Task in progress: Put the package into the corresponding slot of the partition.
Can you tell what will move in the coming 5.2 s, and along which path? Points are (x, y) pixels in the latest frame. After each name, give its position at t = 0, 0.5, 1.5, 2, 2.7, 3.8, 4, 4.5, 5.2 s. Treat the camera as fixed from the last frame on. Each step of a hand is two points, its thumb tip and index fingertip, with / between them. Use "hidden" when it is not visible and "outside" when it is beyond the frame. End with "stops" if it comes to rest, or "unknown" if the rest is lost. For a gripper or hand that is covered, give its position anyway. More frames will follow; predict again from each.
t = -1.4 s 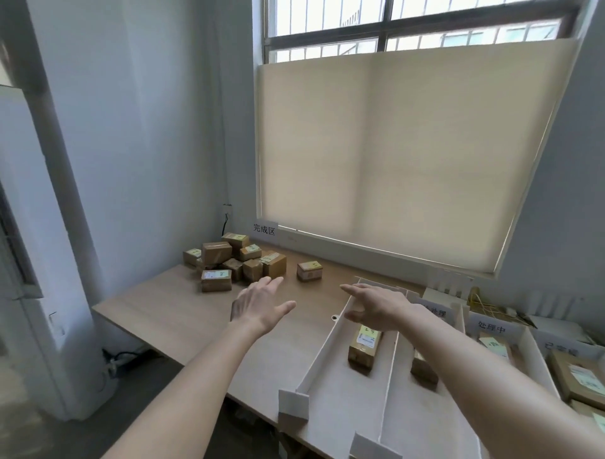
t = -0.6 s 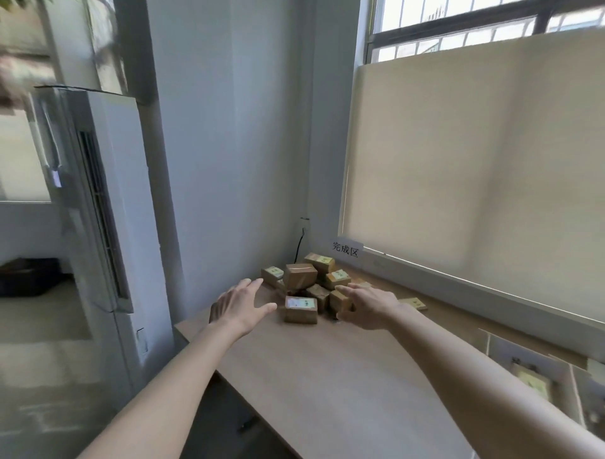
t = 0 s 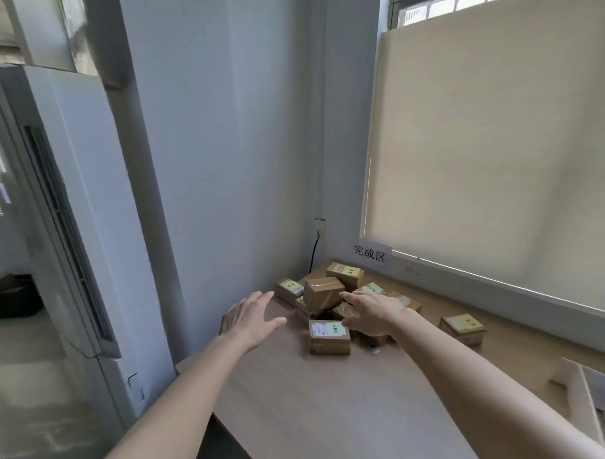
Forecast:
flat cardboard box with green note: (329, 337) (329, 337) (326, 332) (328, 341) (336, 343) outside hidden hidden hidden
left hand: (286, 314)/(271, 286) (303, 284)/(296, 268) (311, 324)/(314, 314) (312, 339)/(317, 326) (321, 352)/(329, 334) outside unknown
right hand: (341, 318)/(339, 288) (338, 291)/(340, 275) (323, 335)/(332, 327) (315, 345)/(332, 335) (329, 357)/(340, 340) outside unknown

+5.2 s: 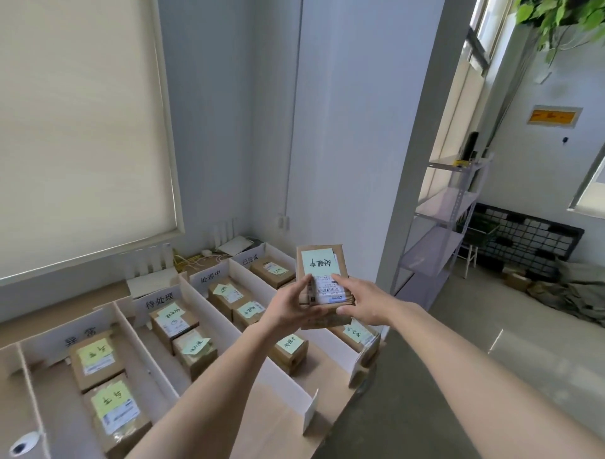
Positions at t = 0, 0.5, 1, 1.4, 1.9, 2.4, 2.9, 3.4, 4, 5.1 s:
flat cardboard box with green note: (323, 276) (337, 279) (333, 327) (331, 345) (325, 353) (323, 358) (324, 357) (346, 348) hidden hidden
left hand: (326, 308)/(309, 273) (341, 304)/(315, 283) (344, 348)/(318, 333) (346, 364)/(317, 351) (339, 369)/(313, 356) (338, 373)/(312, 361) (336, 373)/(311, 359) (312, 327)/(291, 314) (126, 395)/(46, 372) unknown
right hand: (339, 310)/(333, 272) (345, 303)/(332, 278) (348, 346)/(329, 326) (348, 361)/(328, 343) (344, 370)/(324, 352) (342, 374)/(322, 357) (341, 371)/(321, 353) (323, 317)/(306, 303) (180, 360)/(139, 315) unknown

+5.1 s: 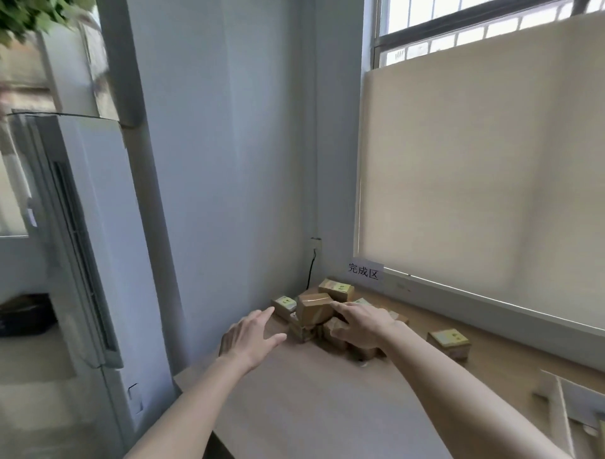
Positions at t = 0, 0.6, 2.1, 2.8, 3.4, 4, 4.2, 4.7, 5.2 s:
long cardboard box with yellow-green note: (315, 309) (315, 309) (314, 308) (316, 299) (330, 278) (366, 290) (372, 303) (466, 414) outside
left hand: (286, 329)/(272, 302) (293, 284)/(283, 272) (304, 299)/(296, 297) (303, 295)/(299, 287) (314, 269)/(310, 268) (339, 289)/(334, 272) (337, 291)/(337, 277) (398, 383)/(411, 345) outside
right hand: (331, 329)/(329, 300) (328, 288)/(329, 272) (318, 298)/(323, 291) (319, 293)/(326, 275) (336, 273)/(343, 273) (368, 298)/(385, 281) (374, 314)/(395, 296) (480, 446)/(523, 403) outside

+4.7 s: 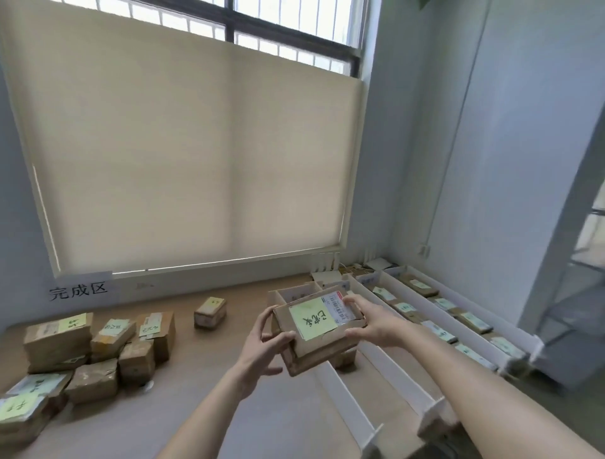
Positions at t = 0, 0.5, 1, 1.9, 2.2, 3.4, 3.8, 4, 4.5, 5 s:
long cardboard box with yellow-green note: (318, 326) (463, 311) (589, 308) (548, 253) (513, 246) (432, 271) stops
left hand: (299, 335)/(278, 307) (465, 324)/(433, 302) (594, 321)/(559, 307) (554, 260)/(530, 248) (518, 252)/(499, 241) (440, 276)/(425, 271) (433, 278)/(420, 272) (434, 277)/(421, 272) (431, 265)/(418, 260) (408, 256)/(391, 246)
right hand: (345, 332)/(343, 297) (474, 339)/(474, 304) (600, 342)/(597, 305) (561, 269)/(555, 251) (525, 259)/(517, 243) (441, 278)/(432, 271) (436, 279)/(428, 272) (436, 279)/(428, 271) (436, 268)/(427, 260) (415, 256)/(401, 244)

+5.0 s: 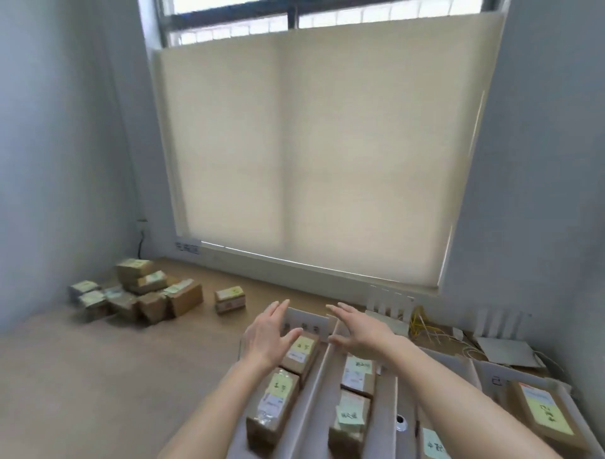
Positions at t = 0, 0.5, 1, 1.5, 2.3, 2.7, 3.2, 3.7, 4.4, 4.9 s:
small cardboard box with yellow note: (94, 303) (94, 303) (94, 303) (94, 303) (94, 303) (94, 303) (94, 303) (86, 309) (80, 312) (57, 277)
left hand: (301, 327)/(286, 296) outside outside outside outside outside (61, 299)/(64, 293) (69, 304)/(72, 299) (58, 314)/(64, 301) (15, 285)/(30, 264)
right hand: (328, 336)/(326, 301) (19, 328)/(37, 281) outside outside outside (22, 272)/(31, 262) (78, 298)/(86, 291) (79, 303)/(88, 295) (69, 311)/(75, 298) (27, 283)/(39, 264)

